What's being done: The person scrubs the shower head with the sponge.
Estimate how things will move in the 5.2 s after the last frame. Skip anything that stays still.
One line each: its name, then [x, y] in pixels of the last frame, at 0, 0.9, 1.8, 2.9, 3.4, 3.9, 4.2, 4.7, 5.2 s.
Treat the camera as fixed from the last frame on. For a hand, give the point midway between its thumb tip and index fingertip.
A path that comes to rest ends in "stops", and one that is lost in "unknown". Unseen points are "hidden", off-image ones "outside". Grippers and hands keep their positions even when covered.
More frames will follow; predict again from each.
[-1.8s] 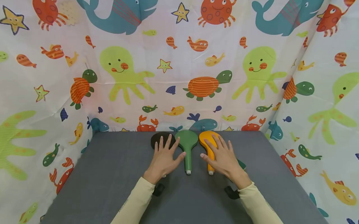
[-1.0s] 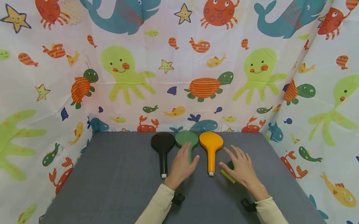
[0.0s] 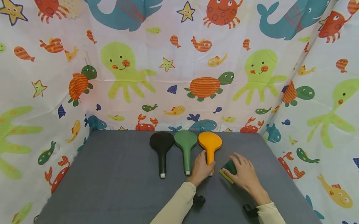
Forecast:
orange shower head: [210, 146] [210, 148] [212, 146] [208, 138] [201, 136] [196, 133] stops
green and yellow sponge: [229, 170] [232, 172] [230, 173] [231, 166] [229, 159] [229, 151] [228, 147] [229, 141] [229, 136]
left hand: [210, 155] [211, 160] [212, 158] [207, 152] [199, 150] [192, 148] [189, 150] [188, 151] [186, 153]
right hand: [226, 163] [228, 166] [228, 168] [228, 162] [224, 155] [221, 149] [218, 147] [212, 142] [206, 141]

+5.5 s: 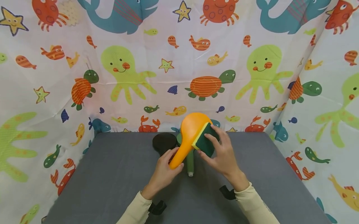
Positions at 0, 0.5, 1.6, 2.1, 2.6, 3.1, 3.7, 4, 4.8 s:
orange shower head: [191, 135] [186, 136] [185, 137] [185, 137] [184, 138] [184, 134] [187, 131] [187, 132] [189, 135]
green and yellow sponge: [205, 140] [198, 143] [198, 141] [199, 143] [207, 140] [202, 137] [202, 138] [202, 138] [208, 137]
left hand: [184, 155] [178, 156] [177, 158] [177, 158] [175, 159] [175, 154] [178, 151] [178, 152] [179, 156]
right hand: [204, 143] [197, 147] [198, 145] [198, 148] [205, 142] [201, 141] [201, 141] [201, 142] [207, 140]

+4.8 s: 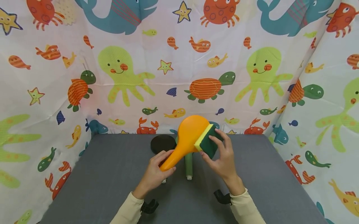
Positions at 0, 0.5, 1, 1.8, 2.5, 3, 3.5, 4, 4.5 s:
orange shower head: [188, 138] [188, 137] [190, 139] [190, 138] [190, 144] [190, 143] [192, 144] stops
green and yellow sponge: [208, 141] [209, 140] [212, 138] [210, 139] [213, 136] [209, 139] [214, 135] [211, 135] [207, 138]
right hand: [207, 144] [207, 143] [211, 141] [209, 142] [212, 139] [208, 141] [213, 136] [210, 137] [206, 142]

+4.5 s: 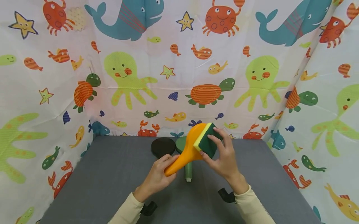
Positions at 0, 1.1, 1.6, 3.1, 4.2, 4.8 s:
orange shower head: [192, 148] [192, 151] [192, 151] [187, 135] [187, 131] [188, 132]
green and yellow sponge: [207, 140] [201, 140] [203, 138] [198, 143] stops
left hand: [180, 164] [182, 165] [182, 166] [179, 156] [181, 151] [181, 152]
right hand: [206, 143] [200, 145] [201, 142] [196, 147] stops

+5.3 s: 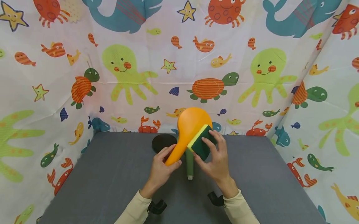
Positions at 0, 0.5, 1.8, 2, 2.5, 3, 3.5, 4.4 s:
orange shower head: [188, 131] [187, 132] [189, 134] [189, 134] [188, 134] [186, 132] [186, 132] [191, 139]
green and yellow sponge: [201, 142] [198, 144] [213, 138] [214, 138] [209, 141] [200, 145] [202, 144] [215, 139]
right hand: [200, 145] [197, 148] [212, 141] [212, 141] [209, 145] [198, 149] [200, 148] [214, 141]

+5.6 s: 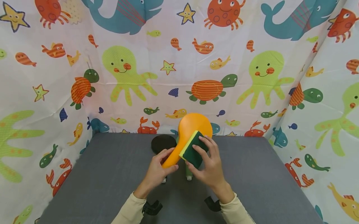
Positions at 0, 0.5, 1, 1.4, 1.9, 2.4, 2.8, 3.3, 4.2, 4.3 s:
left hand: [179, 156] [181, 156] [178, 155] [178, 156] [177, 152] [177, 152] stops
right hand: [192, 153] [198, 149] [194, 152] [193, 152] [192, 153] [194, 152] [191, 154] [190, 155] [188, 158] [186, 157]

